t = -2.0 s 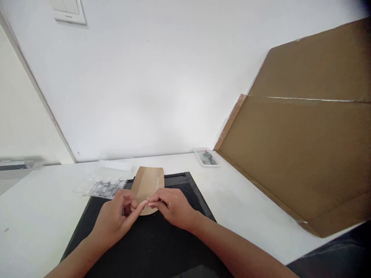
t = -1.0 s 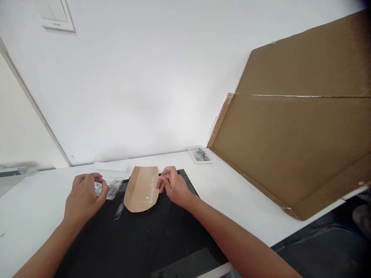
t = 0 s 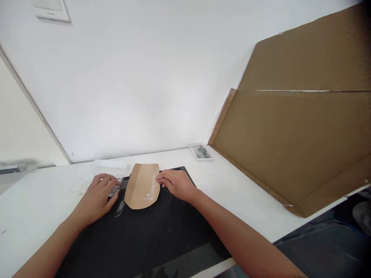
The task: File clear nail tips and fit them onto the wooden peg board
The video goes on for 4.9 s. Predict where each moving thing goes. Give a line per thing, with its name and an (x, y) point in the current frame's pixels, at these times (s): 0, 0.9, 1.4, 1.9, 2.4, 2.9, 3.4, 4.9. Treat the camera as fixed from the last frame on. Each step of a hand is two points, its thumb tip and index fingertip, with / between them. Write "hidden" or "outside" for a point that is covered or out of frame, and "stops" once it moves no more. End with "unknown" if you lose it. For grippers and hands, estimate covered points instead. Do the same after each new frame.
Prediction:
left hand: (118, 192)/(120, 186) (119, 193)/(121, 186) (121, 190)/(121, 189) (119, 189)/(125, 184) (117, 189)/(125, 172) (120, 192)/(125, 186) (124, 201)/(125, 197) (124, 199)/(125, 197)
right hand: (160, 179)/(156, 181) (162, 173)/(159, 173) (160, 177)/(155, 178) (159, 178)/(159, 178) (161, 174)/(161, 175) (160, 177)/(160, 178) (160, 178)/(162, 180) (155, 190)/(156, 190)

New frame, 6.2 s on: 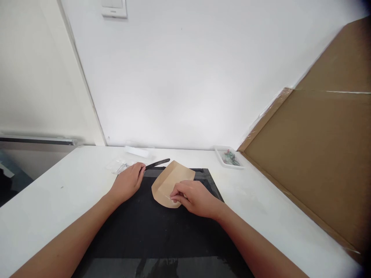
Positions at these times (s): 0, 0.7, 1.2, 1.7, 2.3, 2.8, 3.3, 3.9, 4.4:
black curved nail file: (153, 164) (169, 176) (170, 178) (170, 180) stops
left hand: (144, 169)/(144, 171) (159, 183)/(165, 178) (159, 186)/(166, 182) (160, 189)/(171, 180) (161, 189)/(172, 182) (161, 189)/(170, 187) (160, 189)/(171, 182) (161, 189)/(172, 180) (162, 189)/(170, 186)
right hand: (174, 197)/(175, 198) (184, 174)/(185, 178) (183, 174)/(186, 179) (182, 176)/(184, 181) (181, 176)/(184, 183) (181, 175)/(184, 183) (180, 176)/(182, 184) (179, 176)/(181, 185) (181, 174)/(183, 182)

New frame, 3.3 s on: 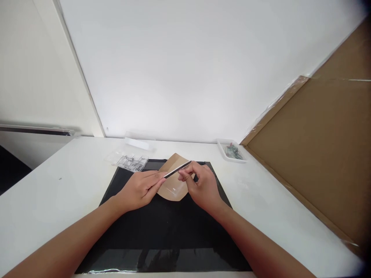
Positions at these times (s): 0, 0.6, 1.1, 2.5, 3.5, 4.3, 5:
clear nail tip: (179, 172) (178, 173) (179, 172) (179, 170) (183, 165) (183, 165) (189, 158)
left hand: (162, 182)/(173, 175) (163, 182)/(174, 173) (164, 183)/(173, 179) (163, 181)/(172, 175) (160, 179)/(170, 171) (158, 177)/(167, 170) (156, 176)/(163, 170)
right hand: (182, 169)/(185, 177) (181, 169)/(183, 178) (183, 167)/(185, 175) (182, 167)/(185, 176) (185, 165)/(188, 168) (186, 167)/(186, 166) (192, 159)/(193, 158)

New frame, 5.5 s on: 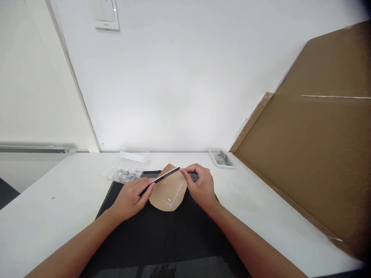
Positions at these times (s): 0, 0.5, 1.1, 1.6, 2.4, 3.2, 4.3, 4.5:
black curved nail file: (161, 178) (162, 179) (162, 181) (163, 180) (162, 180) (161, 181) (161, 198) (161, 198)
clear nail tip: (180, 170) (179, 172) (178, 173) (179, 173) (179, 172) (172, 179) (185, 168) (178, 172)
right hand: (183, 169)/(184, 173) (181, 171)/(182, 174) (180, 173)/(180, 175) (181, 172)/(182, 176) (180, 173)/(182, 177) (173, 179)/(176, 183) (185, 168)/(187, 170) (180, 172)/(181, 177)

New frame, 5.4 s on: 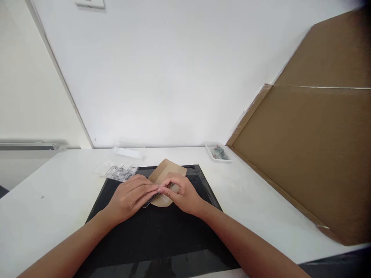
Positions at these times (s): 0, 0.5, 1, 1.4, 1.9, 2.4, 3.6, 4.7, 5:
left hand: (152, 192)/(160, 187) (152, 192)/(160, 187) (152, 193)/(160, 187) (151, 189)/(159, 186) (152, 192)/(159, 188) (151, 193)/(159, 191) (135, 178)/(140, 175) (124, 184)/(131, 179) (126, 184)/(130, 181)
right hand: (157, 189)/(161, 193) (159, 189)/(161, 192) (160, 191)/(160, 192) (160, 190)/(165, 193) (160, 192)/(165, 195) (160, 194)/(163, 197) (189, 162)/(192, 150) (184, 166)/(186, 153) (182, 168)/(183, 154)

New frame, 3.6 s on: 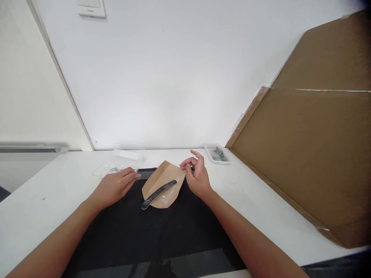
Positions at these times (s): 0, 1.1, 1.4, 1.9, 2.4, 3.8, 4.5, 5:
left hand: (135, 180)/(139, 177) (124, 185)/(131, 181) (126, 186)/(130, 183) (126, 185)/(127, 186) (126, 186)/(125, 188) (152, 195)/(152, 192) (151, 188)/(150, 186) (154, 196)/(151, 192)
right hand: (188, 164)/(191, 152) (183, 168)/(185, 154) (181, 169)/(182, 155) (180, 170)/(180, 157) (179, 171)/(179, 157) (155, 193)/(153, 188) (161, 188)/(164, 192) (164, 185)/(169, 187)

